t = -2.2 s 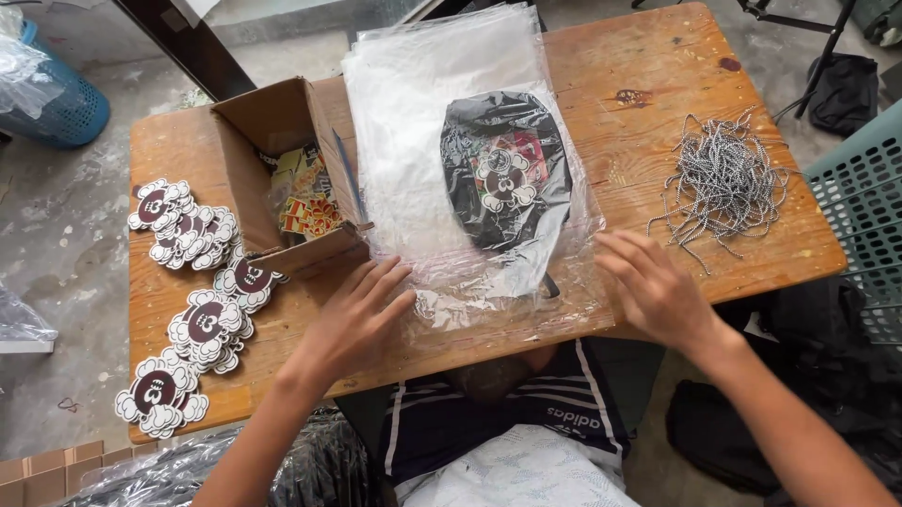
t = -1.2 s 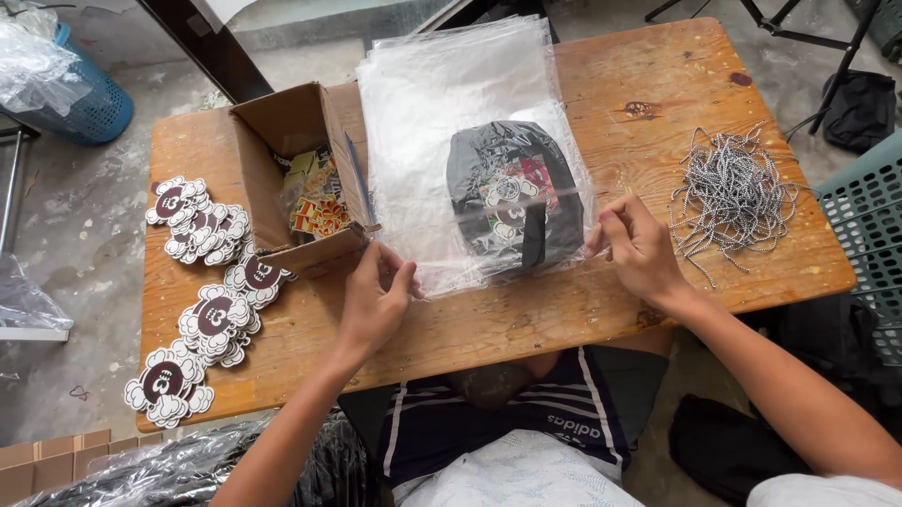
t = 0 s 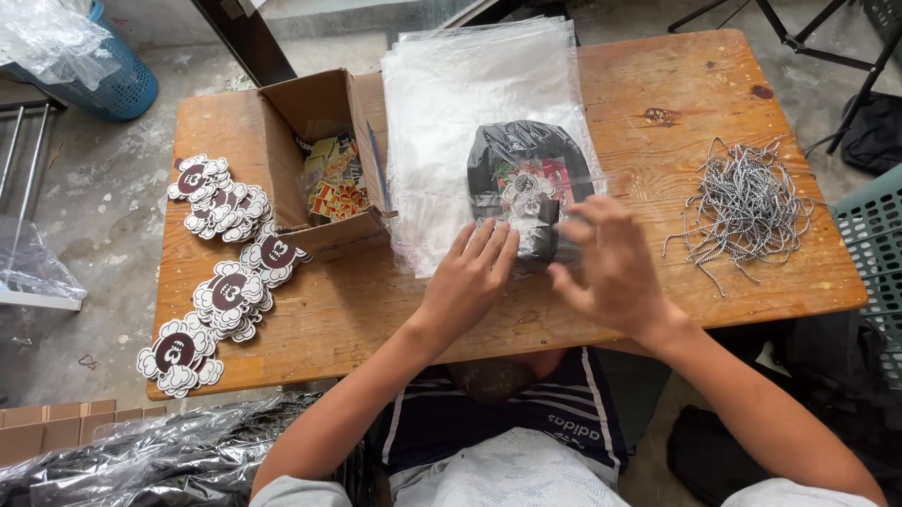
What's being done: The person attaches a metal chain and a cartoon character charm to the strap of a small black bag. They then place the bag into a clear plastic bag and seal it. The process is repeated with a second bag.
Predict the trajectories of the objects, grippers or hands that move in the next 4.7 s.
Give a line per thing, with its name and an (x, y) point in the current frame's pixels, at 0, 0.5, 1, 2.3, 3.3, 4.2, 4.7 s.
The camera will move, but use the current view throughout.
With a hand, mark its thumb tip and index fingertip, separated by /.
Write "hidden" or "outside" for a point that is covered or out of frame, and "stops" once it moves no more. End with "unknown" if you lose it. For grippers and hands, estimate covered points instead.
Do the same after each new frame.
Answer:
black pouch with colorful stickers and charm: (528, 190) (573, 154) (308, 407) outside hidden hidden hidden
clear plastic bag: (519, 190) (603, 124) (279, 397) outside hidden hidden hidden
black pouch with white printed patch: (709, 453) (709, 453) (709, 453) (709, 453) (709, 453) (794, 485) (626, 245)
left hand: (502, 263)/(517, 235) (428, 248)/(376, 209) (231, 487)/(205, 476) outside (741, 486)/(736, 483) (774, 433)/(763, 412) (592, 237)/(586, 206)
right hand: (552, 264)/(557, 225) (632, 187)/(665, 153) (380, 330)/(352, 330) outside outside (777, 489)/(775, 502) (654, 269)/(729, 233)

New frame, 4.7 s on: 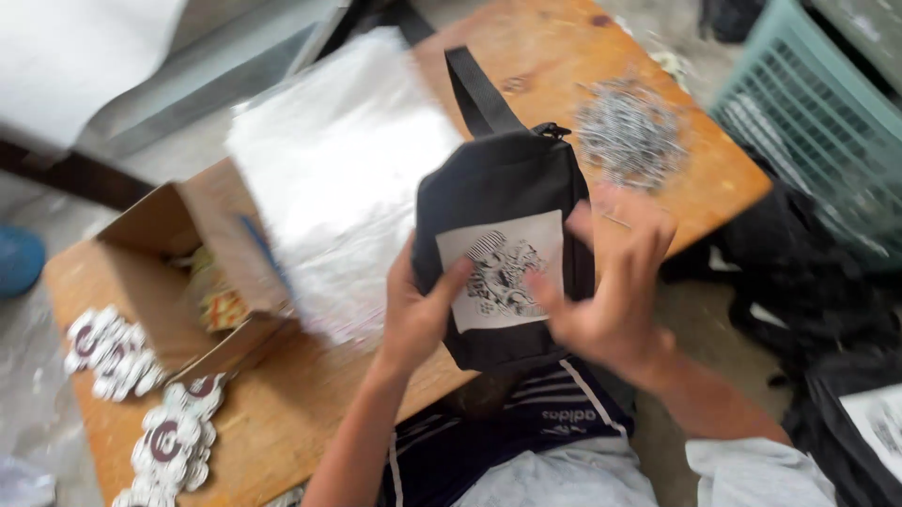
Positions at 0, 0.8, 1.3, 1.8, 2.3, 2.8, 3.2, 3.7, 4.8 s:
black pouch with white printed patch: (503, 253) (419, 229) (416, 212) (368, 167) (372, 189) (375, 190) (375, 190) (377, 183) (377, 183)
metal ball chain: hidden hidden hidden hidden hidden hidden (575, 77) (355, 354) hidden
left hand: (468, 260)/(456, 227) (342, 236)/(340, 207) (287, 225)/(277, 207) (321, 237)/(290, 196) (372, 247)/(380, 232) (392, 252)/(403, 242) (388, 254)/(398, 249) (321, 410)/(327, 400) outside
right hand: (528, 276)/(579, 214) (424, 157)/(411, 114) (422, 131)/(428, 118) (399, 171)/(418, 169) (573, 58)/(573, 63) (580, 126)/(574, 121) (582, 43)/(578, 43) (357, 269)/(345, 280) (212, 420)/(205, 427)

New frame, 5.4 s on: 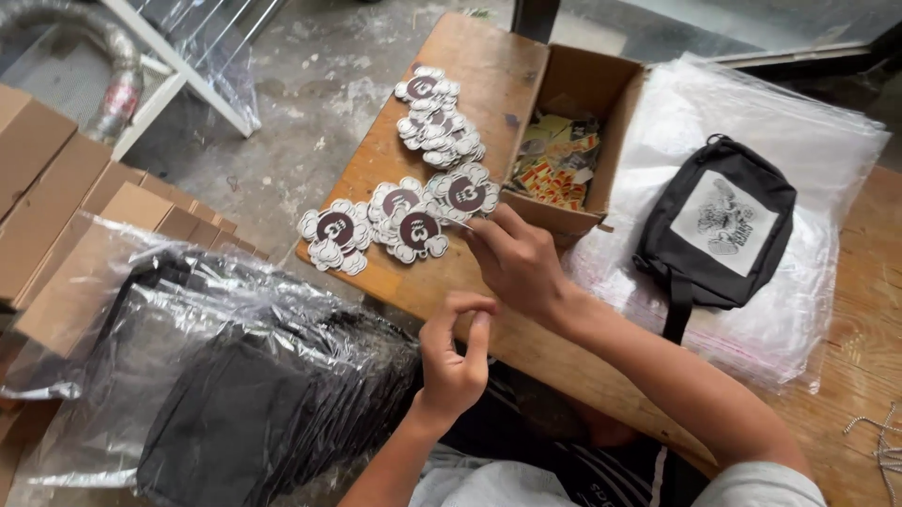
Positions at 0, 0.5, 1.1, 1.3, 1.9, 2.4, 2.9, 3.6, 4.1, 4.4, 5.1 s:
black pouch with white printed patch: (719, 225) (719, 225) (719, 225) (719, 225) (719, 225) (719, 225) (719, 225) (719, 225) (719, 225) (719, 225) (749, 216)
metal ball chain: hidden (794, 322) hidden hidden hidden hidden (754, 312) (790, 257) (772, 260) (813, 260) (716, 293)
cartoon character charm: (455, 221) (749, 254) (761, 248) (755, 247) (746, 251) (744, 254) (737, 257) (732, 259) (728, 255) (765, 271) (727, 270)
left hand: (480, 310)/(495, 305) (739, 267)/(764, 259) (725, 247)/(755, 241) (719, 249)/(753, 241) (710, 256)/(747, 245) (710, 259)/(747, 248) (706, 250)/(759, 248) (699, 253)/(743, 248) (696, 254)/(737, 244) (679, 272)/(736, 254) (712, 286)/(695, 291)
right hand: (470, 229)/(470, 234) (819, 262)/(763, 264) (794, 254)/(799, 252) (769, 265)/(769, 272) (770, 265)/(769, 270) (765, 265)/(769, 265) (770, 274)/(764, 259) (816, 254)/(807, 249) (782, 264)/(772, 258) (818, 257)/(814, 254) (705, 295)/(714, 291)

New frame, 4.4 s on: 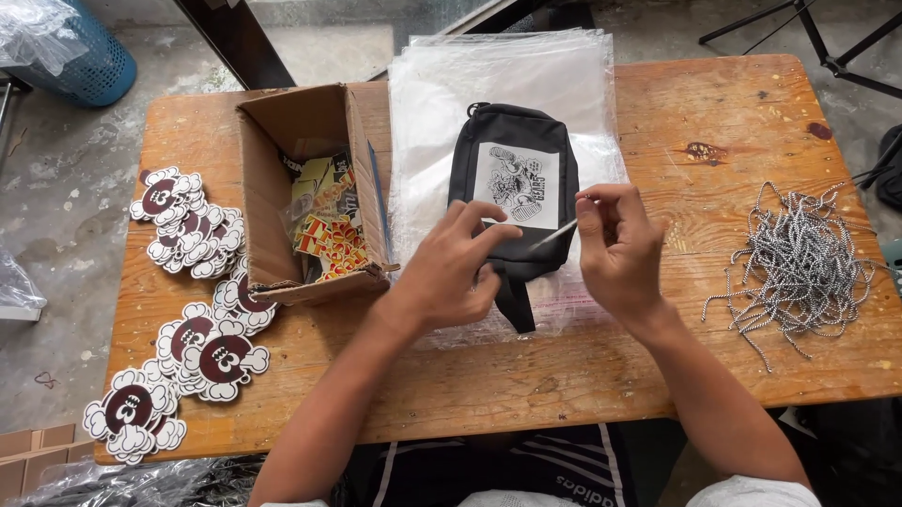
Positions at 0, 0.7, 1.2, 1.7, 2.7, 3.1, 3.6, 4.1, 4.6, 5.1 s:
metal ball chain: (582, 206) (528, 273) (518, 249) (530, 248) (516, 237) (510, 239) (522, 260) (519, 258) stops
cartoon character charm: (552, 235) (530, 243) (525, 261) (527, 254) (538, 252) (542, 251) (556, 265) (549, 259) (541, 253) (547, 257)
left hand: (486, 272)/(521, 231) (515, 275)/(509, 283) (486, 243)/(483, 259) (511, 235)/(512, 246) (516, 243)/(519, 231) (511, 244)/(501, 233) (512, 266)/(514, 248) (510, 259)/(524, 251) (508, 254)/(511, 256) (518, 249)/(521, 249)
right hand: (585, 201)/(581, 200) (526, 275)/(529, 269) (550, 251)/(538, 245) (562, 257)/(541, 243) (519, 244)/(515, 227) (520, 246)/(509, 235) (528, 265)/(530, 267) (524, 256)/(522, 262) (529, 254)/(534, 256) (530, 259)/(528, 261)

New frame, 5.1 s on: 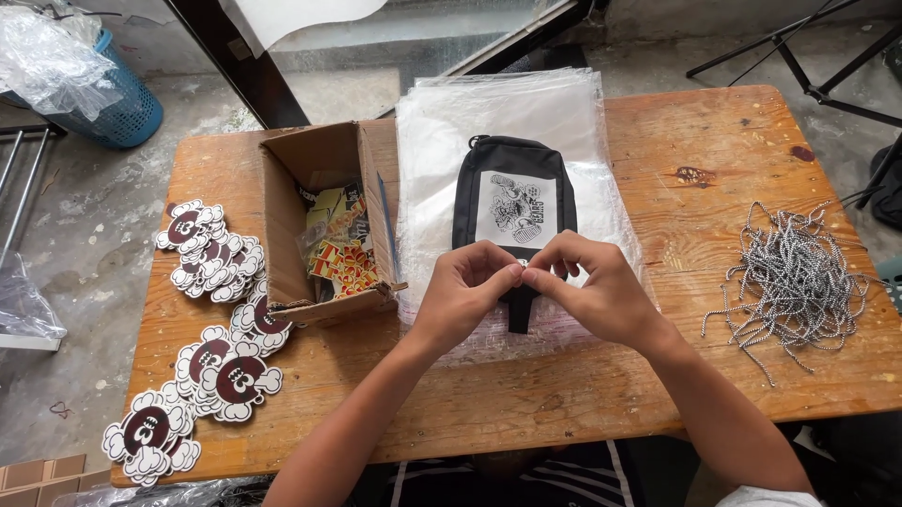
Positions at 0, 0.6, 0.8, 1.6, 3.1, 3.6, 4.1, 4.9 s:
right hand: (531, 275)/(529, 277) (528, 264)/(523, 256) (522, 274)/(518, 270) (526, 268)/(526, 273) (529, 266)/(529, 273) (529, 263)/(531, 266) (525, 266)/(522, 264) (520, 267)/(519, 267)

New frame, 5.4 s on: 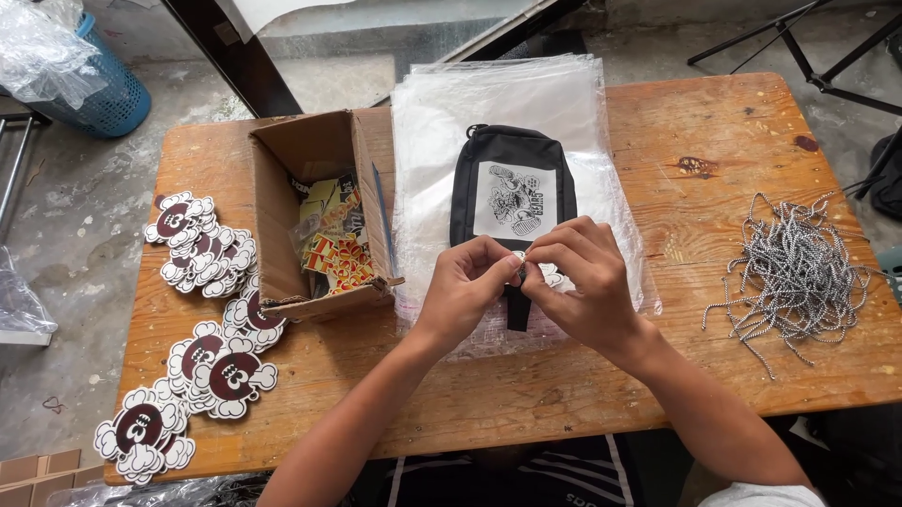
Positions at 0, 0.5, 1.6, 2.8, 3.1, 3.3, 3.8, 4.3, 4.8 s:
black pouch with white printed patch: (513, 200) (513, 200) (513, 200) (515, 202) (512, 204) (511, 208) (525, 207) (602, 281) (633, 359)
metal ball chain: (521, 263) (523, 262) (520, 256) (503, 263) (502, 271) (498, 271) (510, 269) (630, 402) (673, 446)
cartoon character charm: (550, 275) (548, 268) (525, 271) (542, 262) (541, 259) (526, 245) (532, 235) (625, 326) (651, 380)
left hand: (517, 258)/(520, 263) (514, 260)/(521, 258) (508, 270)/(514, 269) (487, 253)/(484, 253) (488, 261)/(491, 261) (483, 259)/(484, 255) (488, 238)/(452, 218) (611, 317)/(581, 320) (495, 327)/(488, 303)
right hand: (527, 258)/(525, 267) (536, 252)/(535, 260) (524, 264)/(522, 270) (552, 269)/(544, 263) (551, 255)/(534, 229) (530, 240)/(513, 208) (568, 225)/(593, 224) (636, 345)/(650, 309) (695, 426)/(686, 381)

